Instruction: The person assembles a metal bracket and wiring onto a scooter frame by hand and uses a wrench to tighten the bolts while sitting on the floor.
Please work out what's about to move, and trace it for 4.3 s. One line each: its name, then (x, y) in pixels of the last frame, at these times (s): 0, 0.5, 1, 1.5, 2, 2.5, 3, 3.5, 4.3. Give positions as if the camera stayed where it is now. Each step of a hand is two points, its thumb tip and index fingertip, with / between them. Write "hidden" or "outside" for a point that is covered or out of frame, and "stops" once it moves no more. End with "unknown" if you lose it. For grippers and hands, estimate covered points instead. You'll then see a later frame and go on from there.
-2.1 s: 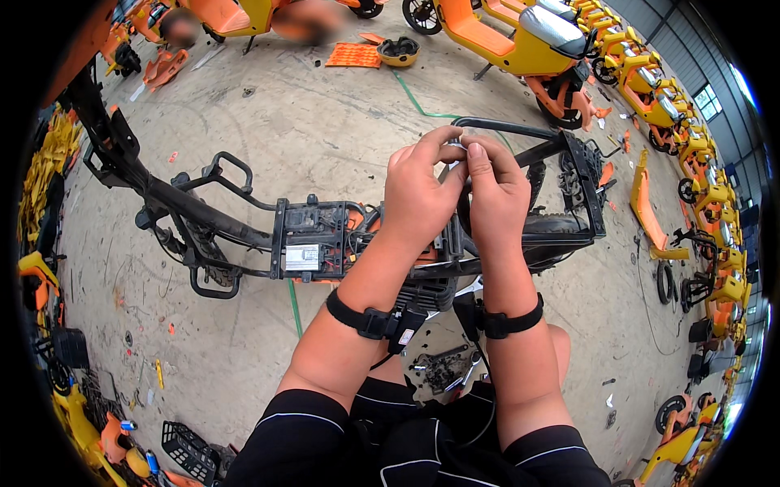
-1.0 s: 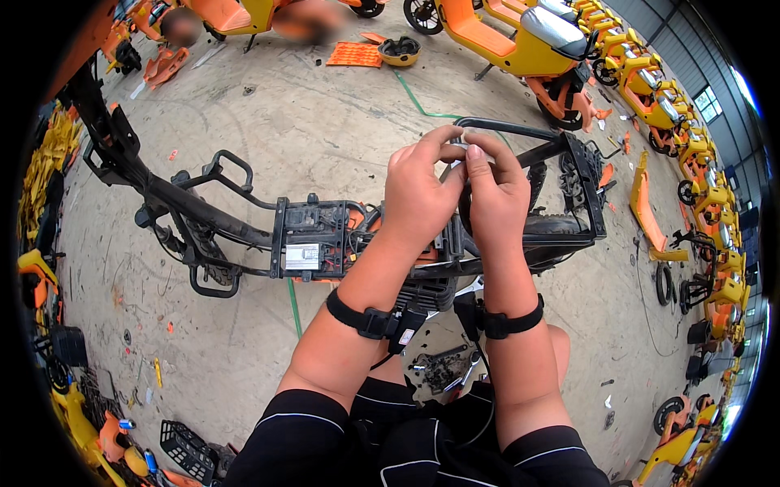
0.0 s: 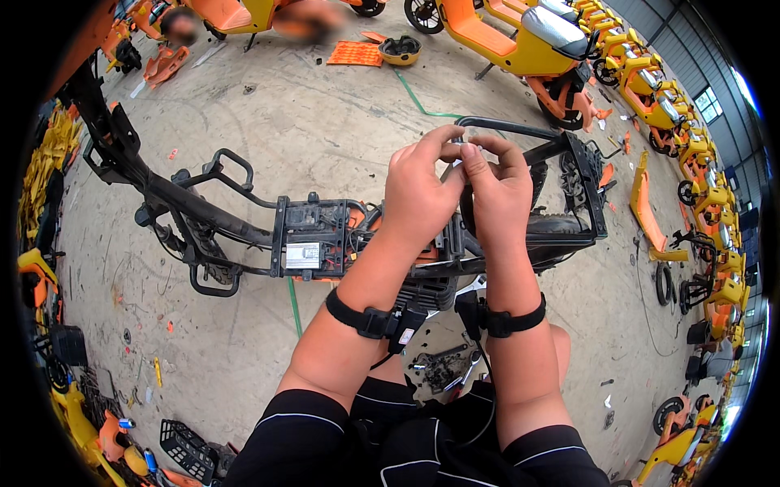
left hand: (467, 162)/(456, 132) (452, 157)/(450, 125) (469, 173)/(460, 156) (468, 170)/(465, 154) (466, 171)/(464, 153) (467, 172)/(461, 155) (463, 167)/(461, 158) (459, 166)/(465, 154) (469, 169)/(467, 154)

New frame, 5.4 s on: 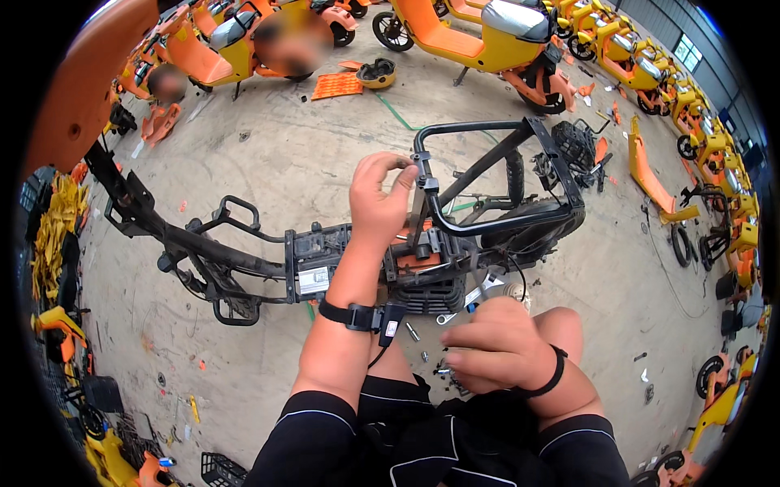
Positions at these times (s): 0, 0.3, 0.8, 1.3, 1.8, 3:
small metal bolt: (406, 162) (385, 156) (395, 160) (394, 156) (394, 154) hidden
left hand: (413, 170)/(407, 164) (397, 162)/(393, 153) (400, 164)/(390, 142) (401, 161)/(392, 138) (397, 157)/(392, 135) (397, 153)/(395, 135)
right hand: (454, 342)/(449, 341) (432, 329)/(428, 322) (433, 337)/(431, 331) (428, 342)/(423, 337) (430, 342)/(424, 338) (437, 338)/(434, 333)

